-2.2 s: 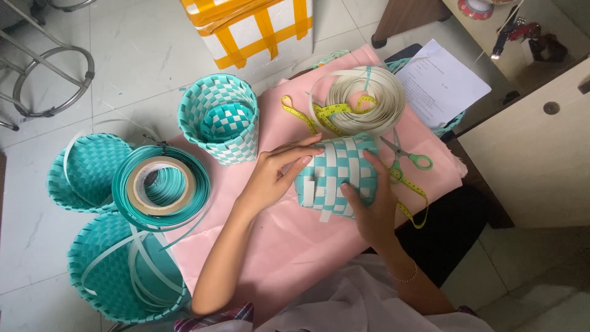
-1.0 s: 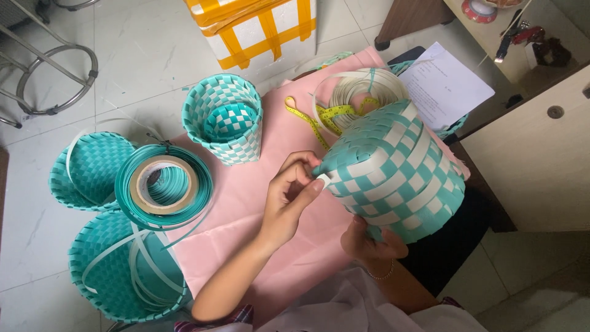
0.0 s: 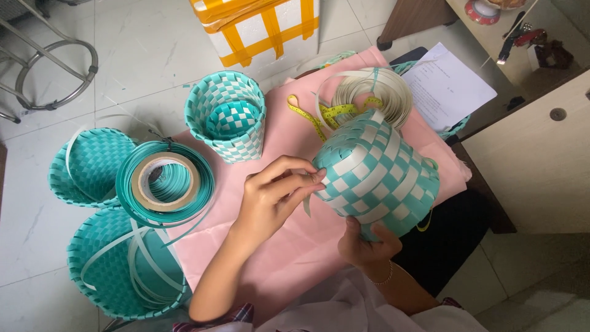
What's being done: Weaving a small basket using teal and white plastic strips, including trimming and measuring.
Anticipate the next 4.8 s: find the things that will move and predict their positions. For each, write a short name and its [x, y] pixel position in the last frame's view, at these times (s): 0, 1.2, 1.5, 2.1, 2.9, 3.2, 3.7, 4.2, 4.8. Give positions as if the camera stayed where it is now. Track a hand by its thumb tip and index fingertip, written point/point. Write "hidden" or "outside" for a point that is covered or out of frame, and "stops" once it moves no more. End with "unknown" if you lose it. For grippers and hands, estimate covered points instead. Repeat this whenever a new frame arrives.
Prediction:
small teal and white woven basket: [376, 175] [367, 174] [348, 177] [342, 180] [340, 180] [335, 182] [329, 183] [316, 194] [316, 199]
left hand: [320, 181]/[324, 182] [317, 172]/[316, 174] [293, 159]/[303, 159] [298, 166]/[293, 173] [292, 156]/[292, 166] [288, 159]/[287, 166] [282, 162]/[284, 167] [296, 163]/[293, 154] [299, 170]/[298, 157]
right hand: [349, 211]/[375, 222] [349, 205]/[372, 204] [349, 197]/[367, 188] [337, 198]/[344, 189] [330, 203]/[336, 196] [331, 203]/[336, 196] [332, 202]/[336, 194] [295, 247]/[311, 214] [393, 175]/[407, 169]

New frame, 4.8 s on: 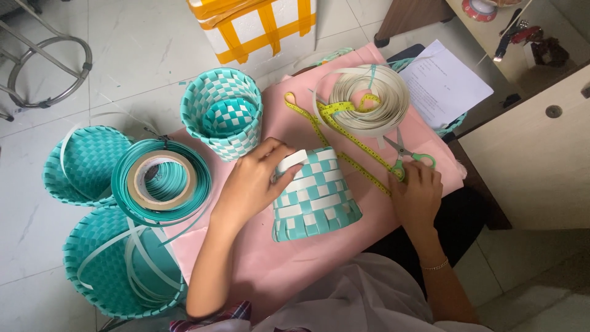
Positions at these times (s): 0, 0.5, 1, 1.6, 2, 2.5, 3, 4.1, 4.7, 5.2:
small teal and white woven basket: [313, 196] [314, 196] [309, 193] [311, 196] [311, 196] [310, 196] [310, 196] [302, 198] [297, 205] [291, 204]
green-handled scissors: [404, 152] [403, 152] [405, 159] [429, 163] [356, 172] [342, 170] [344, 167] [369, 161] stops
left hand: [296, 166]/[295, 154] [291, 166]/[290, 163] [290, 161]/[287, 158] [292, 159]/[288, 155] [293, 161]/[291, 155] [296, 159]/[291, 155] [296, 158]/[291, 154] [279, 160]/[276, 163] [283, 171]/[279, 171] [283, 170]/[280, 173]
right hand: [391, 172]/[404, 166] [401, 168]/[417, 154] [408, 174]/[423, 176] [434, 179]/[440, 178] [373, 191]/[382, 177] [365, 183]/[369, 173] [369, 176]/[370, 171] [319, 231]/[320, 156] [296, 245]/[318, 166] [288, 239]/[312, 165]

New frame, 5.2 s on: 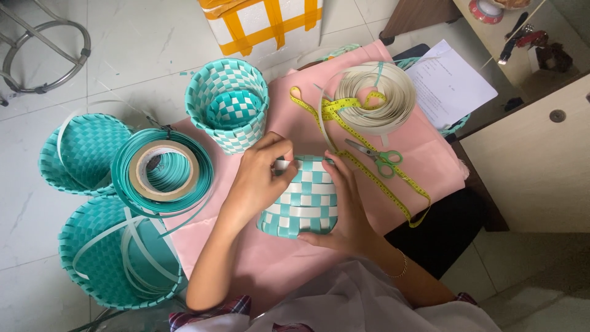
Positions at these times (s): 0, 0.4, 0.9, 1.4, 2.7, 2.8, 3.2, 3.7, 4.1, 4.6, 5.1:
small teal and white woven basket: [300, 198] [303, 194] [315, 187] [319, 191] [329, 189] [331, 188] [341, 176] [333, 184] [336, 202] [336, 212] [332, 204]
left hand: [293, 164]/[289, 167] [305, 156]/[302, 161] [323, 163]/[334, 136] [326, 151]/[336, 142] [344, 194]/[343, 131] [337, 183]/[331, 119] [309, 162]/[311, 163] [319, 160]/[325, 154] [327, 178]/[335, 165] [330, 222]/[343, 171] [325, 213]/[342, 182]
right hand: [295, 233]/[323, 160] [299, 227]/[327, 157] [317, 218]/[345, 147] [322, 212]/[332, 153] [340, 212]/[375, 171] [351, 199]/[378, 160] [378, 171]/[374, 154] [374, 169]/[370, 153] [366, 173]/[363, 162] [375, 184]/[373, 174] [379, 202]/[377, 192]

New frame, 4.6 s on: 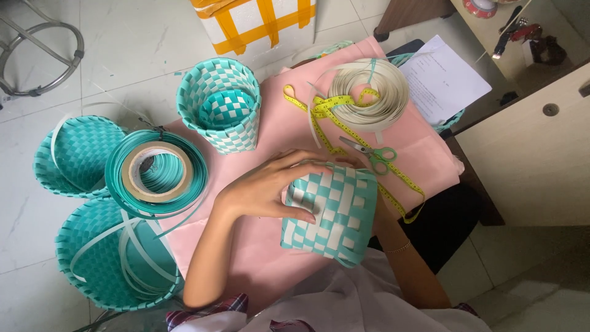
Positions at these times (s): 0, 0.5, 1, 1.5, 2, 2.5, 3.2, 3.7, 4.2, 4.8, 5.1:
small teal and white woven basket: [329, 212] [325, 203] [325, 206] [322, 207] [328, 214] [307, 186] [289, 178] [312, 195] [318, 190] stops
loose white plastic strip: hidden hidden hidden hidden hidden hidden hidden hidden hidden [445, 120] [464, 95]
left hand: [318, 224]/[332, 172] [315, 214]/[331, 183] [309, 218]/[319, 205] [308, 190]/[320, 188] [318, 226]/[334, 164] [287, 158]/[290, 154] [257, 158]/[265, 138] [285, 167]/[289, 151] [288, 168]/[286, 154] [288, 170]/[287, 151] [288, 167]/[287, 149]
right hand: [370, 183]/[368, 172] [374, 200]/[371, 190] [351, 174]/[349, 157] [344, 177]/[341, 159] [344, 177]/[344, 157] [347, 169]/[342, 145] [401, 171]/[384, 171] [442, 120]/[440, 113] [422, 129]/[421, 129] [448, 112]/[440, 108] [475, 73]/[483, 60]

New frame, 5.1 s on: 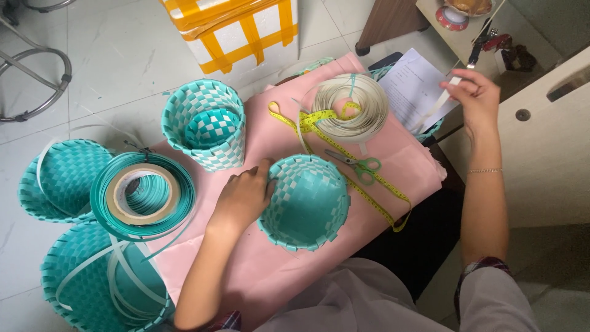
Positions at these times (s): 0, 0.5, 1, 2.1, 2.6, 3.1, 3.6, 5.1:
small teal and white woven basket: [302, 202] [312, 207] [310, 207] [296, 195] [287, 181] [286, 178] [279, 166] [285, 196]
loose white plastic strip: [437, 105] [425, 151] [421, 206] [420, 188] [418, 194] [421, 201] [405, 222] [330, 197]
left hand: [272, 182]/[271, 164] [302, 188]/[304, 167] [316, 219]/[314, 214] [256, 166]/[269, 165] [246, 143]/[258, 158] [246, 138]/[253, 159] [239, 134]/[240, 163] [257, 142]/[266, 141]
right hand: [445, 84]/[451, 73] [435, 156]/[423, 153] [321, 225]/[324, 219] [356, 204]/[342, 207] [360, 201]/[342, 217] [348, 203]/[338, 200] [314, 219]/[306, 232] [306, 210]/[328, 177]

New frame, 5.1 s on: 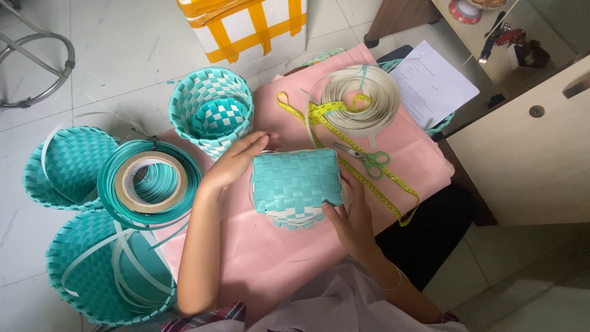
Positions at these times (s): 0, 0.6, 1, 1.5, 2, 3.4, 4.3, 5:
left hand: [271, 132]/[278, 131] [302, 224]/[305, 156] [299, 221]/[305, 155] [298, 221]/[304, 155] [298, 221]/[304, 159] stops
right hand: [318, 202]/[340, 169] [359, 190]/[356, 204] [357, 186]/[351, 193] [353, 191]/[347, 201] [352, 190]/[349, 202] [350, 192]/[351, 208] [343, 193]/[344, 208] [365, 191]/[361, 201]

